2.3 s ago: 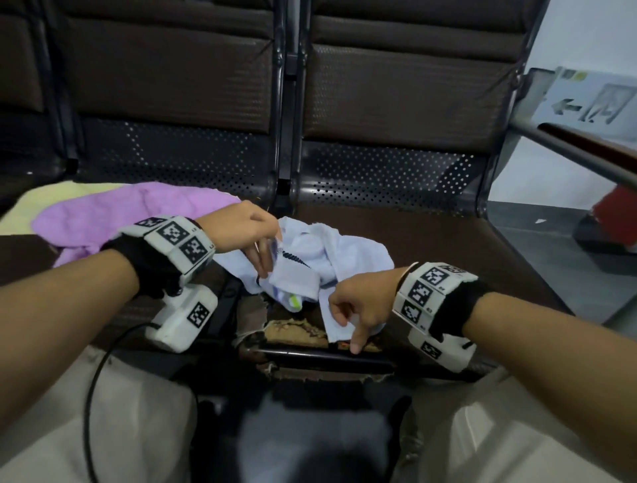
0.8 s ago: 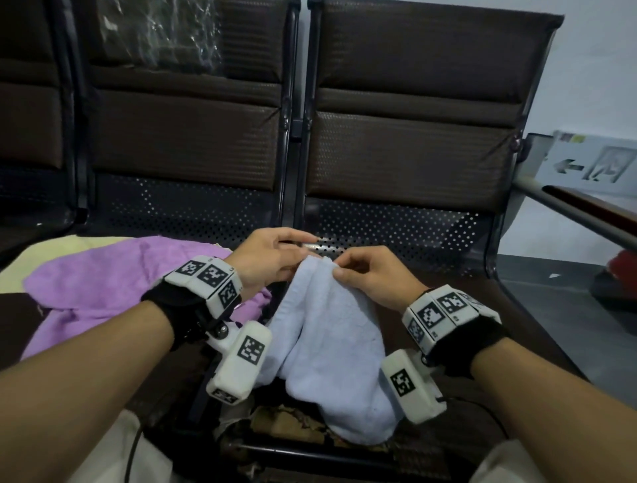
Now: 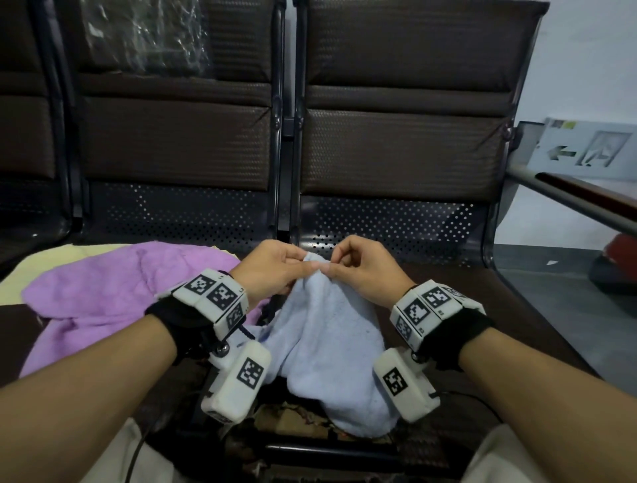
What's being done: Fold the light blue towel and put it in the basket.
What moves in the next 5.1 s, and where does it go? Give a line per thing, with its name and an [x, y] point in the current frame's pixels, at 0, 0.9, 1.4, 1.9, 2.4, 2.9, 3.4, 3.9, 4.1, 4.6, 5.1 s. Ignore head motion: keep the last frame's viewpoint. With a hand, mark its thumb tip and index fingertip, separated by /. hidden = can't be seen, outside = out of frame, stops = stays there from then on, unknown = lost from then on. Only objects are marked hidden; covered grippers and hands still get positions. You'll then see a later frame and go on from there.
light blue towel: [328, 344] [294, 311] [315, 319] [346, 267] [368, 285] [351, 312] [347, 335] [349, 337] [350, 336] [341, 331] [334, 355]
left hand: [319, 263]/[323, 268] [210, 208]/[225, 218] [214, 218]/[219, 238] [212, 180]/[214, 198] [208, 128]/[217, 145] [265, 196]/[269, 217] [323, 228]/[324, 232] [337, 251]/[346, 249] [338, 244]/[348, 251] [299, 242]/[322, 247] [319, 237]/[310, 251]
right hand: [319, 266]/[332, 262] [376, 324]/[402, 331] [422, 280]/[434, 273] [493, 190]/[506, 214] [537, 139]/[541, 174] [435, 235]/[429, 233] [365, 280]/[363, 282] [334, 260]/[340, 257] [338, 256]/[347, 255] [354, 288]/[394, 298] [360, 299]/[372, 293]

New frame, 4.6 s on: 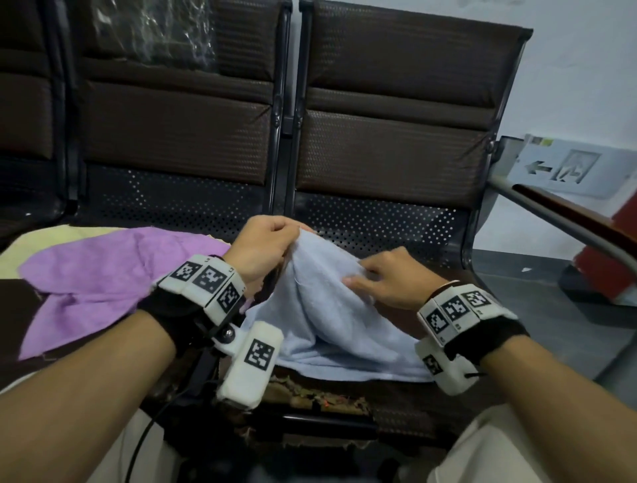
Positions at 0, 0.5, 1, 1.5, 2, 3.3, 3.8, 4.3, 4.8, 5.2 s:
light blue towel: [328, 314] [316, 351] [318, 365] [327, 186] [359, 338] [341, 320] [345, 338] [327, 324] [327, 334] [348, 304]
left hand: [295, 232]/[315, 237] [314, 227]/[305, 240] [297, 279]/[277, 283] [294, 88]/[284, 96] [309, 279]/[302, 288] [331, 336]/[335, 326] [310, 333]/[311, 339] [291, 313]/[299, 304] [303, 331]/[302, 320] [364, 320]/[366, 266]
right hand: [342, 277]/[377, 287] [347, 286]/[358, 281] [363, 298]/[373, 293] [408, 84]/[397, 96] [404, 288]/[400, 290] [375, 372]/[362, 343] [377, 388]/[373, 343] [367, 325]/[362, 323] [349, 318]/[359, 323] [375, 282]/[368, 252]

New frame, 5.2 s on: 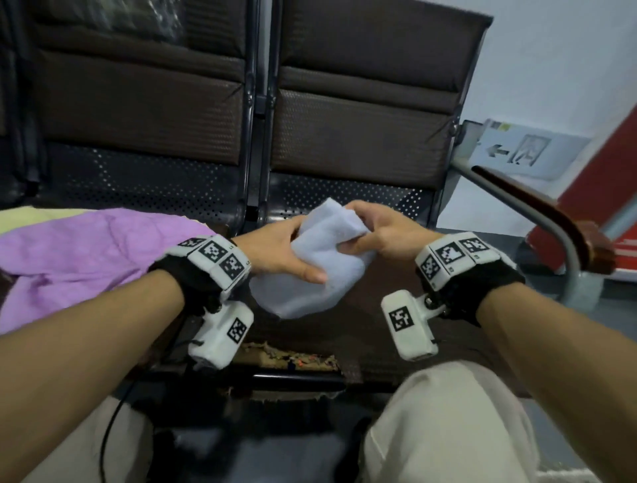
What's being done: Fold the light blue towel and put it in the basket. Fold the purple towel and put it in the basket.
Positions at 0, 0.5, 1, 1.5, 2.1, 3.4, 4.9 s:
light blue towel: [314, 259] outside outside outside outside hidden hidden
purple towel: hidden hidden hidden hidden hidden [122, 247] [289, 290]
left hand: [332, 282]/[336, 237] [537, 268]/[515, 249] outside/[556, 482] outside [520, 306]/[533, 317] [116, 281]/[101, 289] [271, 219]/[269, 237]
right hand: [343, 250]/[336, 223] [617, 264]/[618, 216] outside outside [570, 362]/[548, 355] [178, 248]/[187, 246] [348, 299]/[346, 290]

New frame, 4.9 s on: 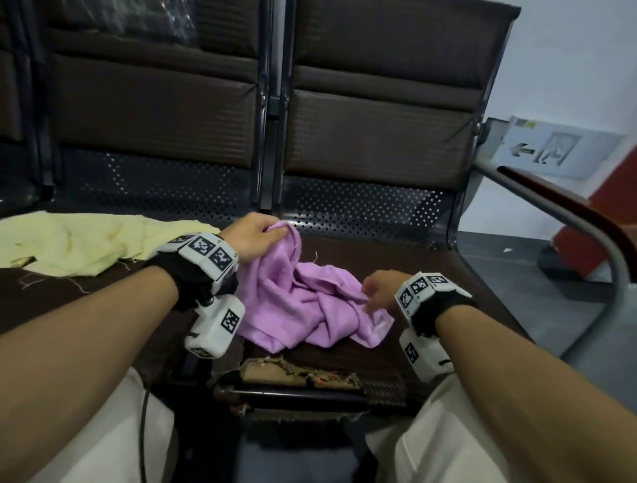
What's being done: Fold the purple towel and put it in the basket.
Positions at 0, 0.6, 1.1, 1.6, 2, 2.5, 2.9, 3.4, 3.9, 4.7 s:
purple towel: [304, 299] [288, 278] [275, 277] [304, 267] [310, 278] [310, 278] [311, 280] [299, 263] [288, 269] [280, 278]
left hand: [287, 226]/[284, 245] [282, 196]/[249, 223] [285, 219]/[274, 229] [277, 193]/[276, 202] [284, 199]/[292, 202] [314, 213]/[320, 222] [318, 217]/[311, 225] [275, 173]/[276, 188] [194, 167]/[210, 182] [185, 182]/[187, 204]
right hand: [367, 310]/[364, 300] [329, 207]/[329, 205] [319, 204]/[319, 228] [350, 199]/[346, 204] [311, 221]/[312, 220] [315, 214]/[321, 222] [315, 216]/[320, 225] [318, 243]/[341, 253] [366, 269]/[379, 252] [367, 276]/[383, 276]

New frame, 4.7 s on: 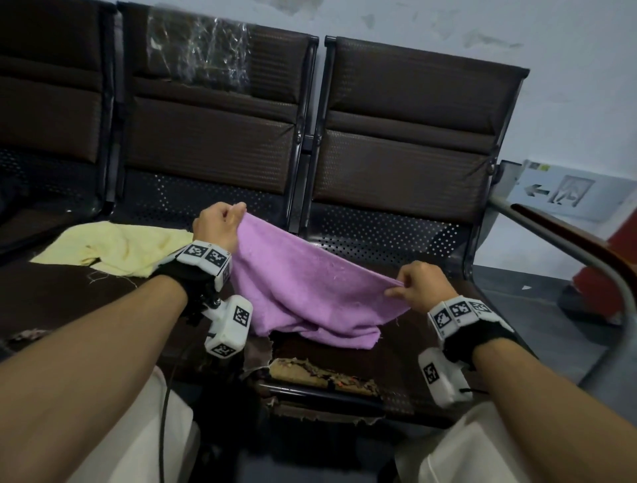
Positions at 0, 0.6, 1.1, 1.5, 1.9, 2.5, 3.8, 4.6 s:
purple towel: [311, 287] [343, 276] [358, 242] [341, 280] [336, 295] [334, 302] [329, 302] [337, 304]
left hand: [241, 200]/[238, 219] [260, 179]/[268, 199] [255, 88]/[268, 116] [275, 173]/[278, 199] [293, 192]/[294, 210] [331, 226]/[330, 235] [297, 225]/[307, 240] [330, 238]/[323, 237]
right hand: [387, 292]/[402, 292] [447, 233]/[444, 237] [501, 142]/[498, 163] [440, 219]/[433, 233] [391, 233]/[384, 228] [346, 225]/[352, 238] [351, 260]/[353, 242] [382, 244]/[378, 247]

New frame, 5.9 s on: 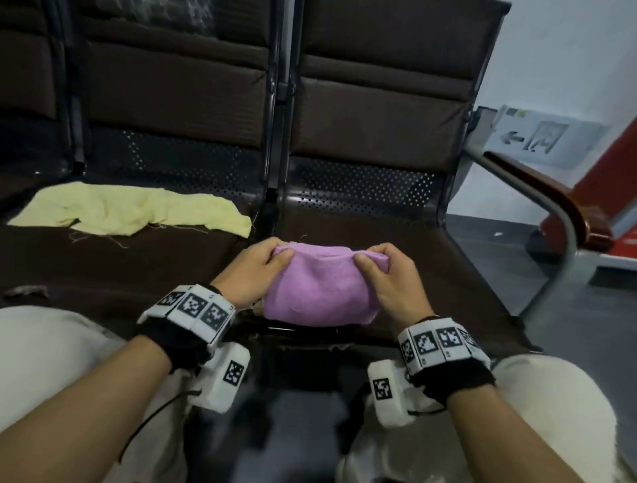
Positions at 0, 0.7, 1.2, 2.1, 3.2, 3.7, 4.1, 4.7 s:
purple towel: [320, 286] [316, 279] [315, 268] [314, 259] [375, 213] [592, 327] outside outside
left hand: [291, 249]/[293, 261] [287, 242]/[283, 226] [306, 297]/[306, 280] [285, 248]/[286, 247] [369, 229]/[359, 216] [537, 305]/[538, 294] [527, 454]/[522, 444] [506, 414]/[513, 416]
right hand: [356, 255]/[361, 259] [342, 252]/[346, 241] [345, 292]/[335, 287] [336, 247]/[346, 245] [394, 172]/[401, 157] outside [631, 482]/[626, 476] [573, 455]/[568, 445]

